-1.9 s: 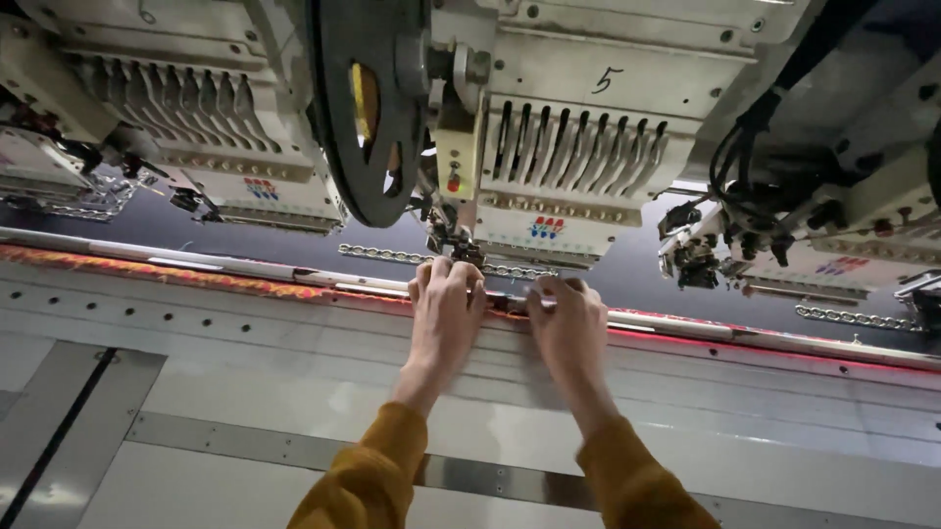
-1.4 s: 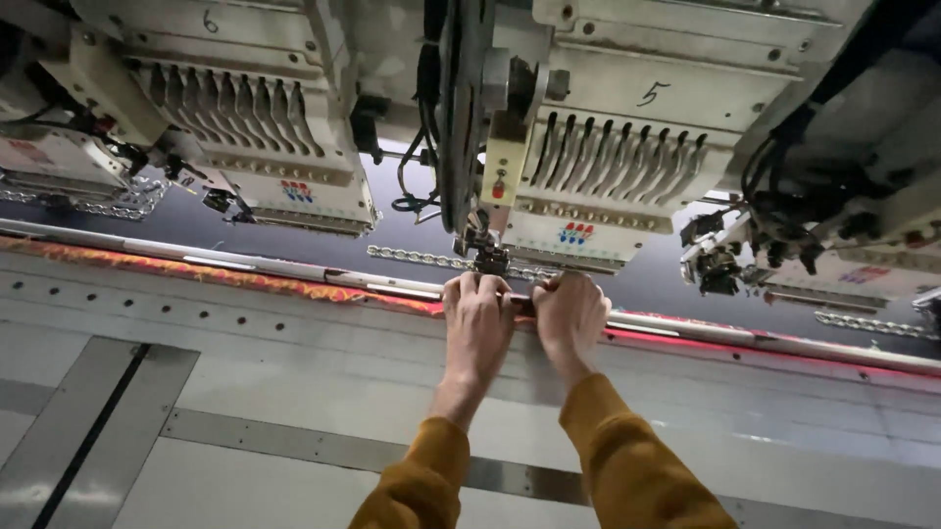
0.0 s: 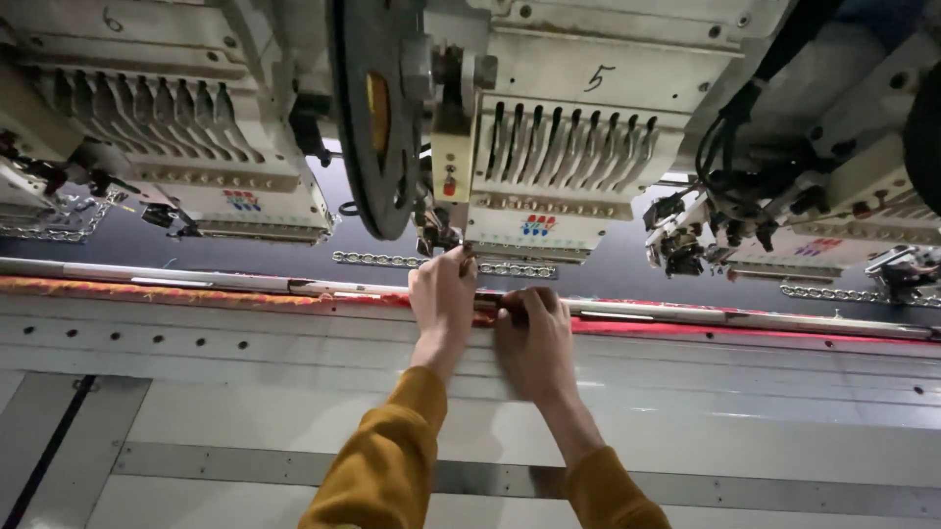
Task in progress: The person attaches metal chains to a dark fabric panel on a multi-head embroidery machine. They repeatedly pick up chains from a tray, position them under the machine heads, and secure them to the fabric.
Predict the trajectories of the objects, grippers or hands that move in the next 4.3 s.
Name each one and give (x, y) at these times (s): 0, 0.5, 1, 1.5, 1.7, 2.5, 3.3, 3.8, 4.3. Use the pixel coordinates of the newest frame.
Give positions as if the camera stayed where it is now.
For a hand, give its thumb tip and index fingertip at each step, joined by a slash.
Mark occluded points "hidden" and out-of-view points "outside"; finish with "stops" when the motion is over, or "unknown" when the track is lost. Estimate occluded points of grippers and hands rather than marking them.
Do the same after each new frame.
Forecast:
left hand: (469, 265)/(471, 269) (477, 284)/(478, 281) (469, 264)/(470, 263) (467, 259)/(470, 260) (475, 263)/(473, 257) (469, 263)/(469, 264) (491, 311)/(490, 301) (467, 319)/(468, 313) (495, 327)/(492, 311)
right hand: (504, 317)/(506, 303) (512, 316)/(510, 305) (513, 322)/(512, 305) (514, 325)/(514, 301) (513, 329)/(513, 305) (511, 333)/(514, 305) (511, 291)/(510, 291) (484, 247)/(486, 260) (492, 252)/(489, 258)

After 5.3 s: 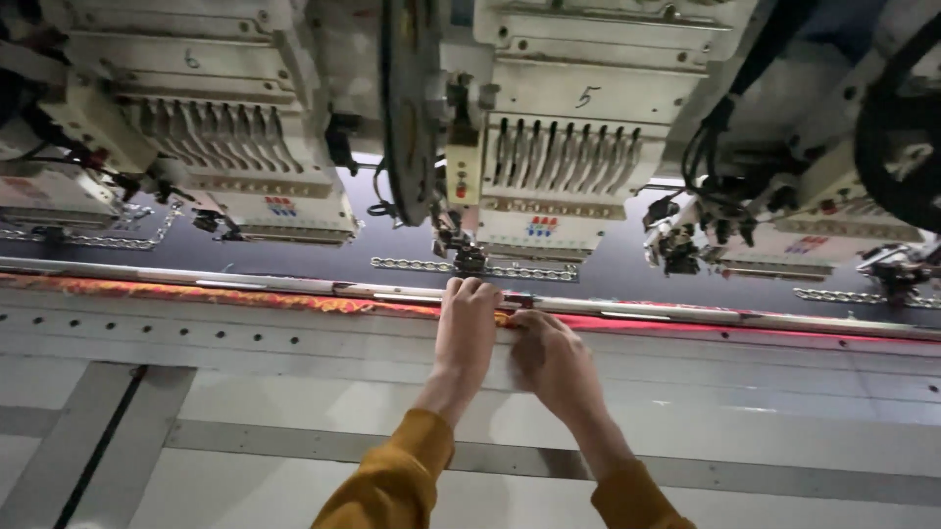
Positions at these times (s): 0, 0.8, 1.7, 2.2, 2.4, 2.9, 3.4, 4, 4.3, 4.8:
left hand: (500, 303)/(497, 305) (486, 325)/(480, 327) (563, 294)/(566, 290) (571, 282)/(569, 284) (564, 291)/(560, 289) (560, 282)/(558, 285) (581, 278)/(565, 288) (623, 290)/(599, 297) (639, 288)/(628, 300) (649, 266)/(641, 258)
right hand: (518, 342)/(510, 321) (539, 374)/(527, 354) (567, 376)/(580, 351) (605, 330)/(606, 303) (616, 339)/(611, 300) (608, 357)/(609, 301) (633, 370)/(622, 327) (668, 381)/(652, 343) (657, 389)/(648, 345) (669, 397)/(650, 351)

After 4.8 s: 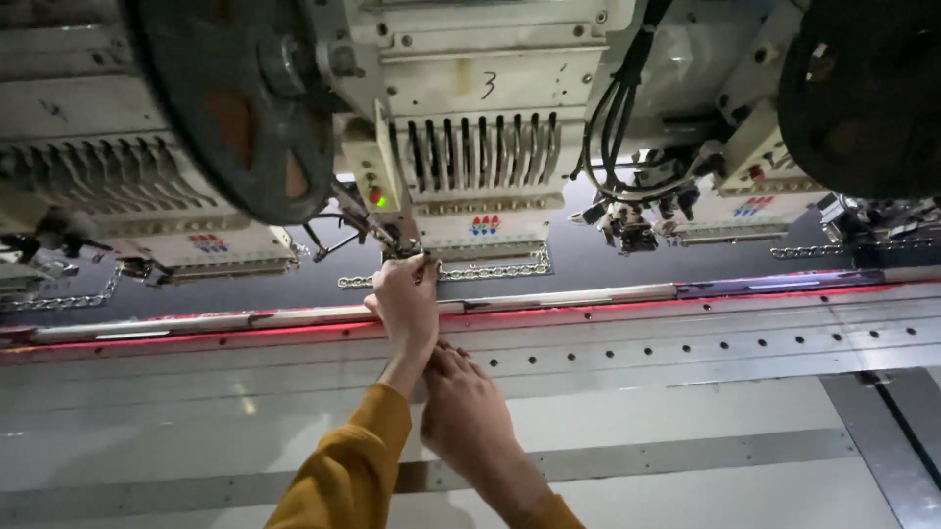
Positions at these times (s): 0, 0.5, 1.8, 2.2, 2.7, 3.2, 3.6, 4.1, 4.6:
left hand: (431, 263)/(426, 255) (436, 265)/(431, 256) (445, 373)/(449, 359) (417, 333)/(419, 327) (414, 323)/(407, 319) (359, 340)/(360, 349) (364, 333)/(375, 348) (503, 345)/(511, 333) (740, 380)/(741, 375)
right hand: (433, 403)/(414, 357) (438, 395)/(415, 354) (443, 294)/(435, 308) (434, 241)/(425, 258) (435, 278)/(424, 275) (433, 289)/(434, 311) (438, 305)/(450, 323) (505, 338)/(513, 352) (732, 363)/(734, 386)

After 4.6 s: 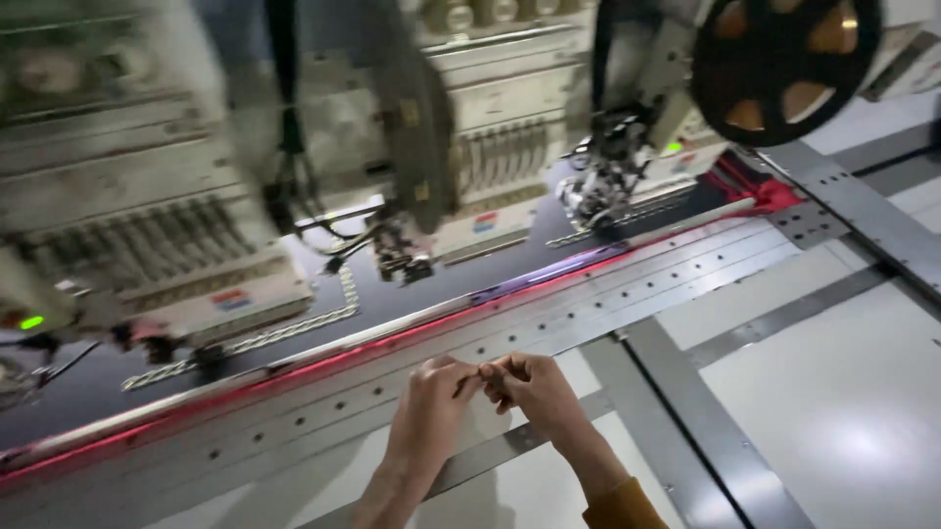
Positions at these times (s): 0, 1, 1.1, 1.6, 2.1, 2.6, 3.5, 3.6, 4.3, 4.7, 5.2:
thin gold thread: hidden (616, 216) (616, 215) (608, 224) (620, 217) (614, 213) (631, 235) (638, 242) (654, 247) (640, 267) (652, 349)
left hand: (484, 383)/(486, 378) (624, 239)/(627, 245) (620, 244)/(621, 240) (615, 239)/(616, 241) (602, 236)/(602, 233) (610, 242)/(612, 238) (616, 244)/(617, 240) (624, 250)/(623, 247) (650, 259)/(645, 260) (634, 276)/(638, 270) (643, 366)/(643, 366)
right hand: (480, 368)/(487, 389) (619, 238)/(634, 246) (636, 242)/(632, 242) (618, 239)/(634, 247) (628, 230)/(629, 234) (617, 231)/(618, 240) (653, 224)/(649, 241) (657, 238)/(655, 248) (662, 237)/(659, 239) (653, 264)/(645, 265) (681, 354)/(652, 340)

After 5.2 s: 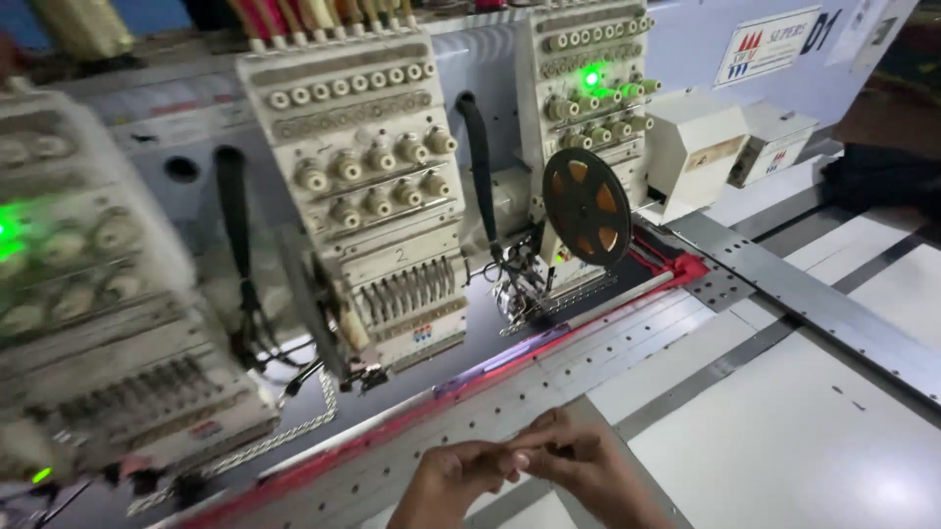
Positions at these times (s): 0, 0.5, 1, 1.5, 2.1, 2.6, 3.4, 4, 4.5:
left hand: (516, 465)/(521, 463) outside (585, 277)/(583, 273) (543, 335)/(544, 326) (519, 377)/(519, 374) (513, 364)/(507, 343) (491, 472)/(481, 435) outside outside
right hand: (517, 458)/(500, 447) (587, 401)/(573, 390) (612, 265)/(616, 251) (601, 327)/(596, 313) (531, 369)/(529, 362) (533, 369)/(529, 371) (517, 434)/(518, 415) (506, 526)/(504, 521) (474, 505)/(486, 509)

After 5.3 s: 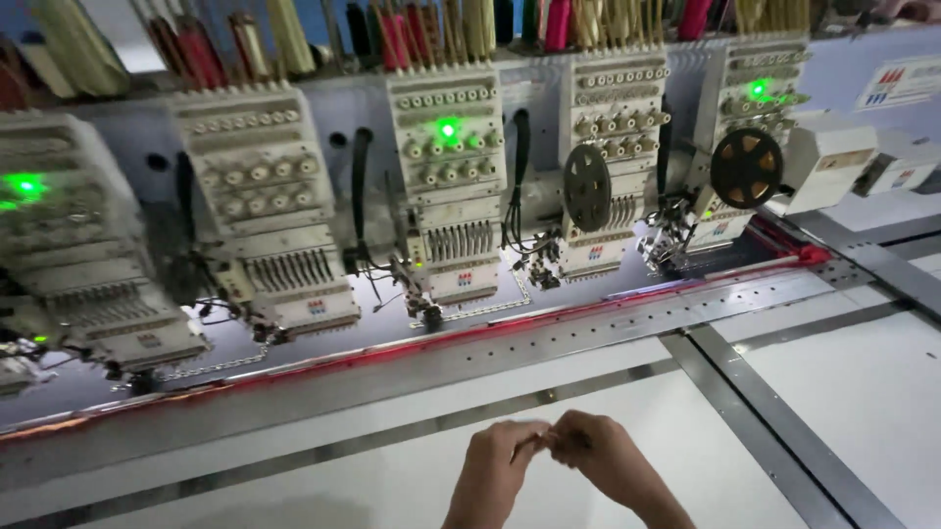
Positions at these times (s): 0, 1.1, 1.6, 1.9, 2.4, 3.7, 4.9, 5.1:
left hand: (544, 445)/(553, 434) outside outside (496, 457)/(478, 419) (476, 337)/(459, 318) (483, 313)/(468, 310) (478, 326)/(471, 308) (483, 322)/(470, 307)
right hand: (558, 442)/(556, 452) outside outside (522, 467)/(518, 439) (496, 334)/(499, 318) (487, 305)/(491, 296) stops

